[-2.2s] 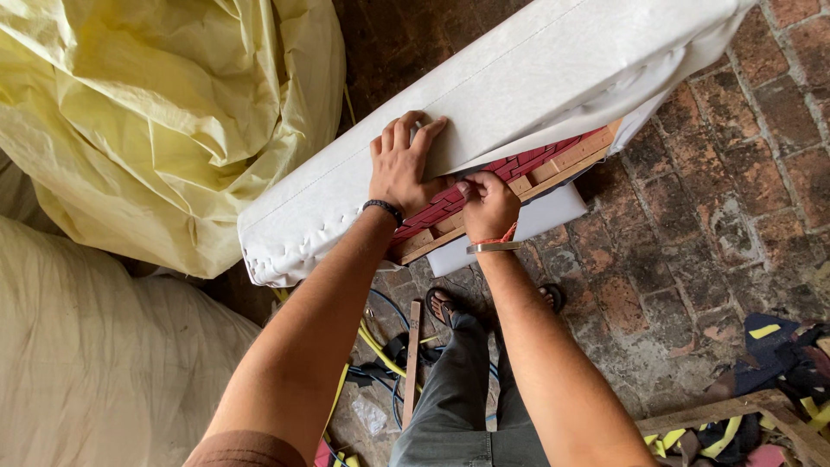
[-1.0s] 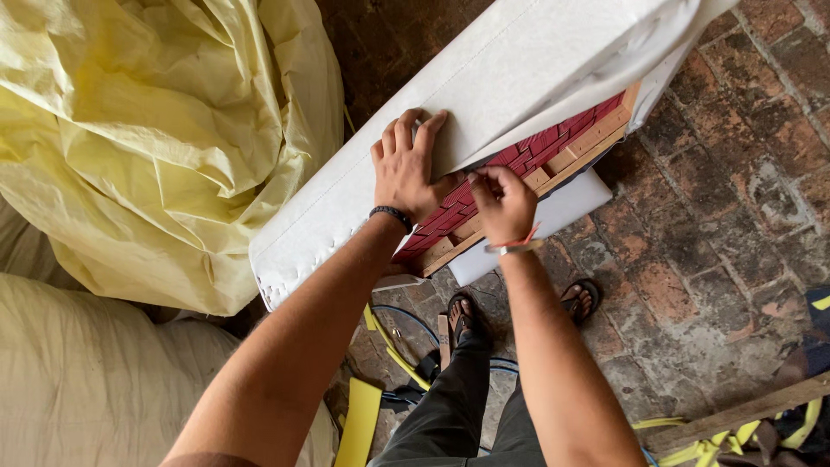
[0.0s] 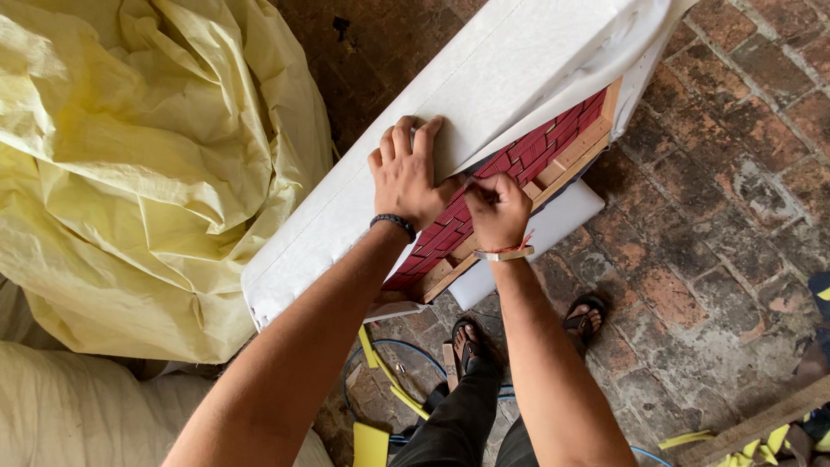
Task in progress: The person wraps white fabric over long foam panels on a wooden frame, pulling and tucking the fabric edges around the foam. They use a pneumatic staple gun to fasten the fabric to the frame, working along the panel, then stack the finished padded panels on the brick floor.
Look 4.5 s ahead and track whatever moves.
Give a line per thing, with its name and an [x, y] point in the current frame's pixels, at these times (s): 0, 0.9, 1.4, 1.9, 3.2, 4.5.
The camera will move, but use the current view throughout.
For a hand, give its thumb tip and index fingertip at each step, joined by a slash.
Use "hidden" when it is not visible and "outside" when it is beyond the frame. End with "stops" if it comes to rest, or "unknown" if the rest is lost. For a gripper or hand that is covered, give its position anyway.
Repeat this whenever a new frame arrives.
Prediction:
long white fabric-covered padded panel: [460, 123] [472, 114] [478, 117] [489, 147] [494, 132] outside
left hand: [461, 182]/[436, 117] [470, 188]/[441, 113] [472, 204]/[455, 124] [493, 218]/[487, 156] [314, 258]/[283, 258] outside
right hand: [473, 172]/[477, 177] [544, 212]/[556, 202] [544, 159]/[547, 143] [481, 129]/[489, 69] [506, 91]/[514, 30] outside

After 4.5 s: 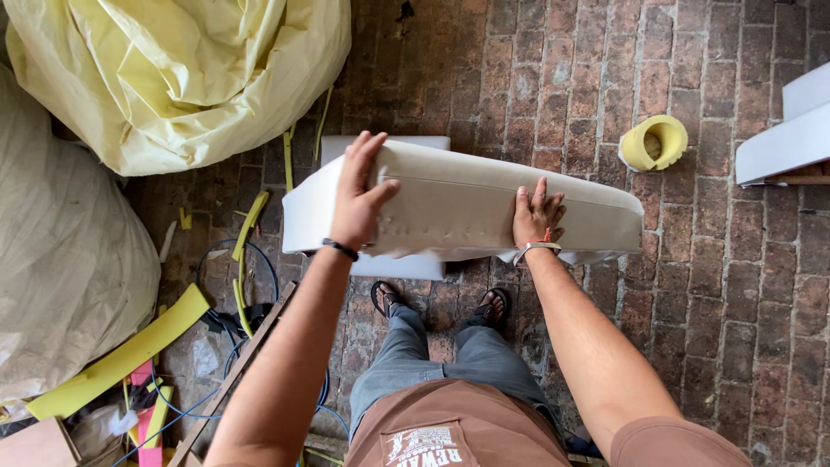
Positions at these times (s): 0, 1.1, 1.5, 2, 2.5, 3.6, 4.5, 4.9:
long white fabric-covered padded panel: [460, 208] [545, 194] [652, 206] [715, 201] outside outside outside outside
left hand: [397, 187]/[384, 137] [465, 228]/[450, 185] [518, 254]/[504, 210] [570, 196]/[528, 184] outside outside outside [763, 181]/[714, 185]
right hand: [518, 177]/[548, 164] [707, 196]/[732, 147] [719, 207]/[799, 171] [702, 227]/[752, 191] outside outside outside outside

